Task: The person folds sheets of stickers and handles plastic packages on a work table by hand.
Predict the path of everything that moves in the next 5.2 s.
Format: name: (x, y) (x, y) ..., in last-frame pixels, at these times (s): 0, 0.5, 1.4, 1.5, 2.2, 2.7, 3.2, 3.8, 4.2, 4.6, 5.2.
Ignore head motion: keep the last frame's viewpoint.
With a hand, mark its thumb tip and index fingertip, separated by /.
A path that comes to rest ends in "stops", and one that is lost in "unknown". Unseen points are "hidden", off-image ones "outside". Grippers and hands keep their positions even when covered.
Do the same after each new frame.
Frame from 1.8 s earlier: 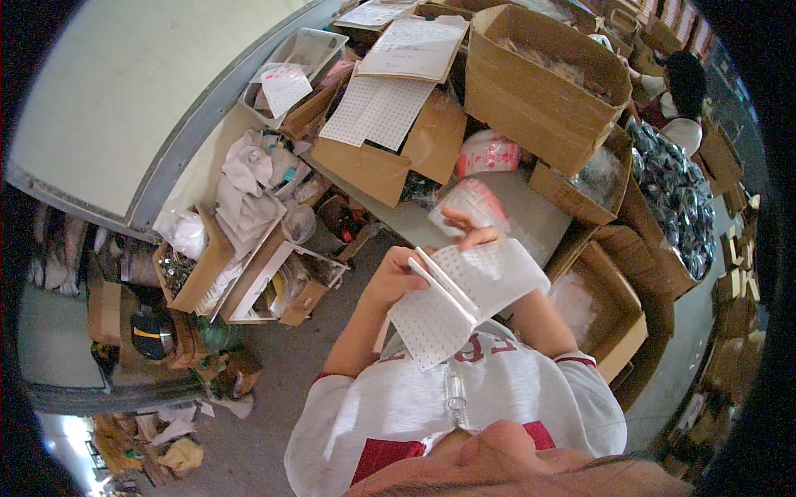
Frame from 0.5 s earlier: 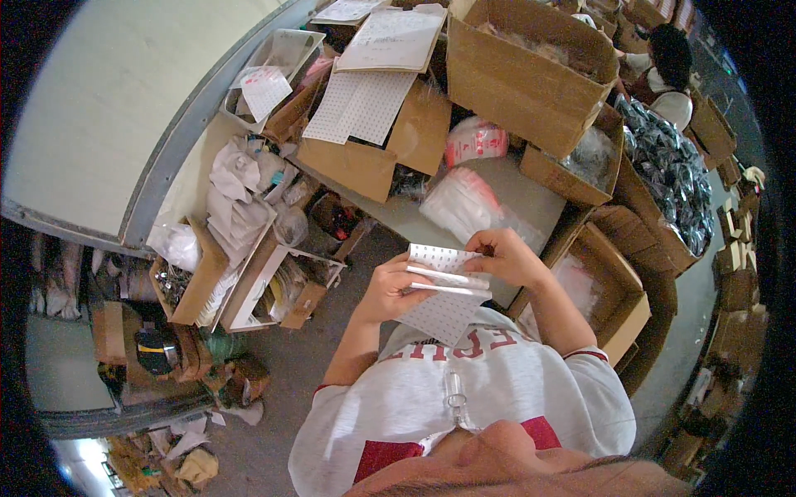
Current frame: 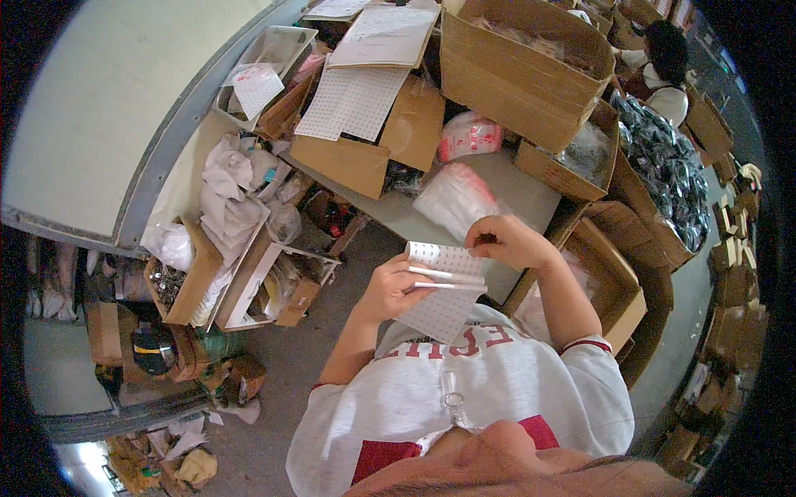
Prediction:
folded white sticker sheets: (443, 287) (430, 283) (422, 283) (426, 283) (421, 282) (424, 278) (427, 274) (424, 275) (415, 275) (418, 277) (425, 278)
small clear plastic bags: (509, 235) (505, 239) (507, 243) (515, 244) (497, 240) (568, 265) hidden hidden hidden hidden hidden
small clear plastic bags: hidden hidden hidden hidden hidden hidden hidden (467, 210) (496, 234) (494, 237) (500, 244)
left hand: (432, 289)/(431, 279) (420, 272)/(419, 260) (410, 273)/(408, 262) (415, 272)/(414, 259) (408, 274)/(407, 261) (410, 266)/(409, 256) (421, 265)/(416, 257) (412, 262)/(408, 261) (401, 264)/(397, 261) (405, 267)/(403, 261) (413, 269)/(410, 260)
right hand: (475, 252)/(472, 243) (519, 228)/(518, 219) (498, 226)/(503, 218) (491, 228)/(496, 221) (506, 235)/(515, 218) (575, 253)/(573, 226) (446, 261)/(442, 253) (482, 206)/(484, 196) (516, 228)/(523, 212) (502, 222)/(505, 211) (502, 224)/(509, 219)

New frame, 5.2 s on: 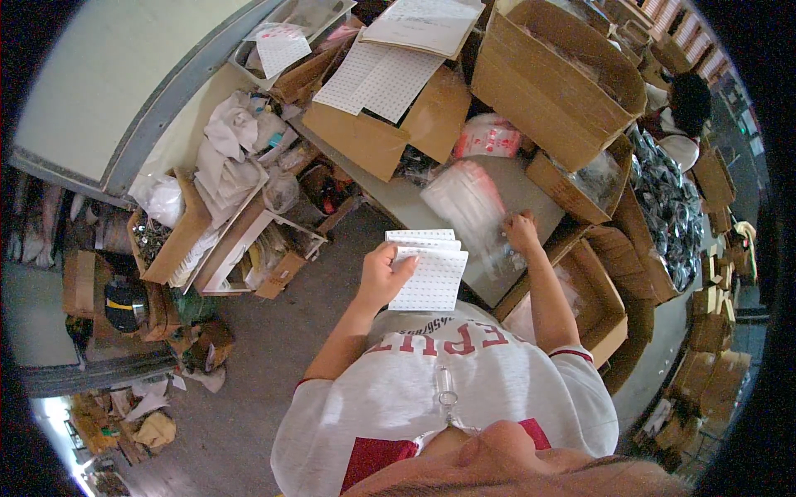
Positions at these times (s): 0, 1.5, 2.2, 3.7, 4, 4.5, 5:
folded white sticker sheets: (425, 270) (446, 270) (436, 263) (452, 272) (453, 275) (447, 270) (446, 270)
small clear plastic bags: (496, 248) (516, 239) (493, 254) (520, 238) (520, 238) (502, 256) (500, 255)
left hand: (415, 260)/(413, 249) (435, 279)/(440, 269) (425, 266)/(424, 257) (436, 291)/(443, 283) (439, 293)/(445, 286) (434, 283)/(442, 271) (434, 282)/(440, 271)
right hand: (502, 229)/(509, 225) (467, 265)/(463, 254) (504, 249)/(505, 236) (466, 257)/(464, 246) (469, 258)/(467, 249) (516, 241)/(514, 235) (511, 240)/(516, 225)

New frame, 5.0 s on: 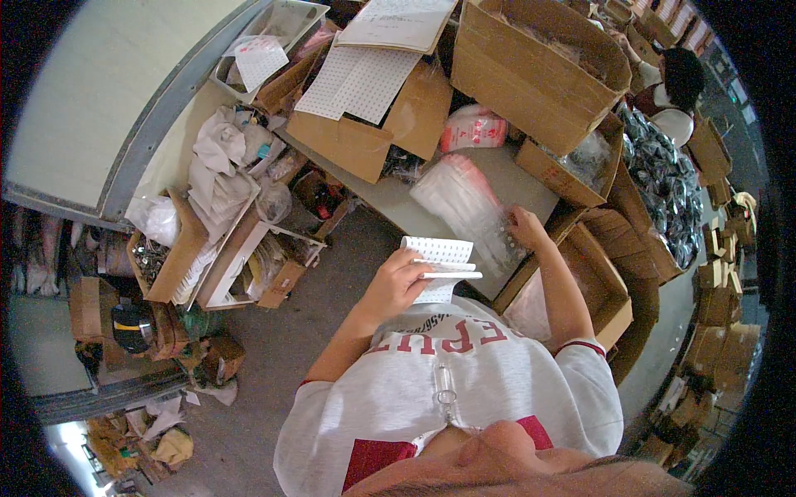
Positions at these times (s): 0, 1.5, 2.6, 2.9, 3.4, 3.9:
small clear plastic bags: (496, 246) (534, 240) hidden hidden hidden hidden
left hand: (427, 280)/(431, 269) (421, 276)/(421, 266) (433, 276)/(429, 267) (427, 274)/(420, 270) (429, 270)/(423, 265) (427, 269)/(413, 272)
right hand: (506, 231)/(510, 215) (547, 236)/(551, 225) (449, 275)/(446, 269) (479, 214)/(479, 207) (442, 265)/(443, 247) (490, 202)/(490, 193)

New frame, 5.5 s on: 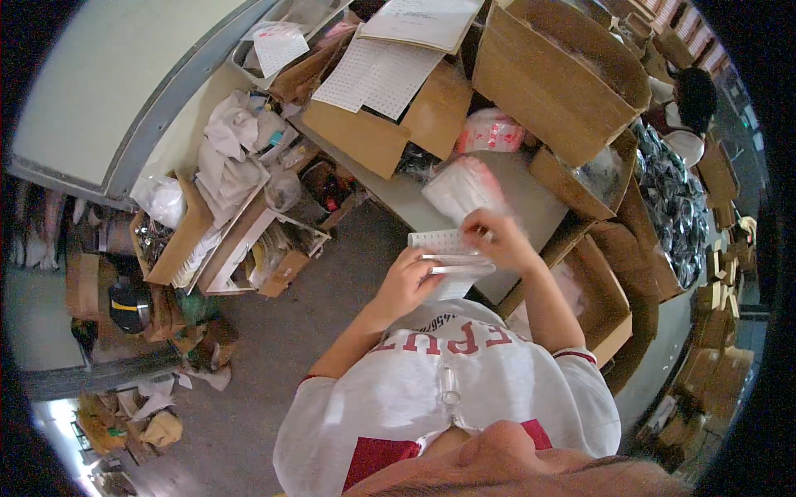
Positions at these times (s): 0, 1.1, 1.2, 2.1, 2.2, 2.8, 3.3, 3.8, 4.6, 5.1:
folded white sticker sheets: (448, 262) (442, 263) (443, 263) (444, 263) (444, 264) (460, 274) (452, 268) stops
small clear plastic bags: (512, 231) (512, 231) (503, 242) (500, 251) (497, 250) (524, 236) (504, 250) stops
left hand: (439, 277)/(440, 265) (435, 271)/(434, 259) (436, 271)/(435, 259) (437, 273)/(436, 263) (434, 276)/(432, 264) (447, 293)/(452, 285) (439, 286)/(443, 276) stops
right hand: (467, 243)/(467, 229) (523, 225)/(522, 216) (515, 234)/(514, 223) (492, 226)/(497, 220) (491, 223)/(495, 217) (458, 256)/(455, 245) (517, 234)/(514, 227) (522, 233)/(523, 217) (514, 222)/(528, 213) (517, 237)/(524, 231)

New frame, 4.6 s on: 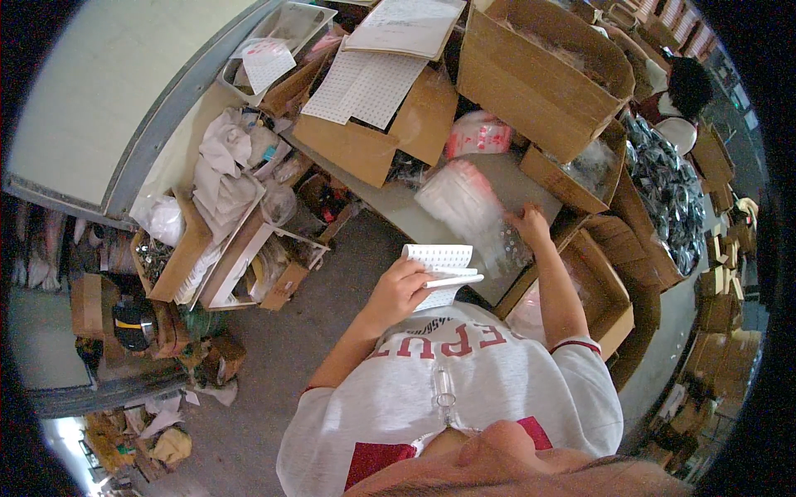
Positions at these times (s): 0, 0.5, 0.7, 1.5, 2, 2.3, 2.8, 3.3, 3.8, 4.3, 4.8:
folded white sticker sheets: (440, 271) (441, 269) (445, 269) (443, 266) (432, 265) (430, 266) (433, 269) (437, 268) (437, 269) (454, 275) (460, 278)
small clear plastic bags: hidden hidden hidden hidden (491, 232) (503, 237) (503, 237) (503, 237) (494, 236) (509, 229) (509, 229)
left hand: (431, 289)/(432, 279) (432, 287)/(434, 276) (434, 287)/(436, 275) (433, 283)/(433, 273) (424, 279)/(421, 269) (428, 272)/(422, 265) (433, 278)/(429, 266) (435, 279)/(430, 268) (436, 280)/(429, 271) (442, 295)/(443, 285) (447, 297)/(449, 290)
right hand: (506, 222)/(521, 212) (511, 236)/(517, 229) (503, 234)/(515, 229) (506, 236)/(510, 206) (474, 246)/(476, 217) (450, 262)/(449, 250) (443, 271)/(447, 261) (488, 236)/(489, 224) (510, 237)/(515, 225) (464, 244)/(461, 238) (449, 262)/(449, 252)

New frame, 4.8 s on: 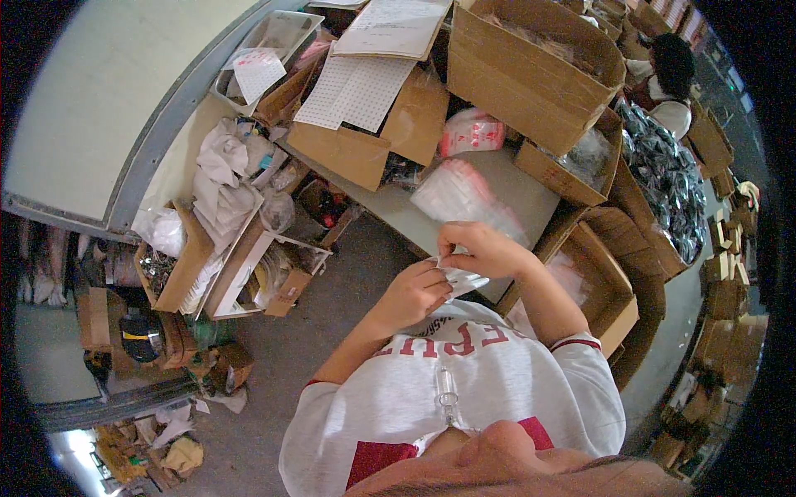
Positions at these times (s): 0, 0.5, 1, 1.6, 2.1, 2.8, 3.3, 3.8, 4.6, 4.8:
folded white sticker sheets: (458, 278) (444, 270) (440, 268) (428, 261) (419, 266) (432, 263) (438, 266) (438, 270) (436, 271) (432, 269)
small clear plastic bags: (506, 226) (492, 234) (497, 233) (499, 239) stops
left hand: (447, 297)/(447, 291) (434, 292)/(436, 281) (432, 287)/(431, 277) (424, 270)/(419, 260) (413, 270)/(408, 262) (430, 272)/(424, 264) (430, 279)/(425, 268) (433, 280)/(428, 273) (433, 272)/(426, 264) (427, 269)/(419, 262)
right hand: (446, 263)/(445, 252) (503, 239)/(507, 232) (519, 239)/(527, 231) (556, 246)/(556, 231) (500, 269)/(510, 259) (459, 274)/(466, 261) (467, 283)/(473, 276) (464, 275)/(469, 267) (480, 275)/(480, 270) (502, 240)/(503, 237)

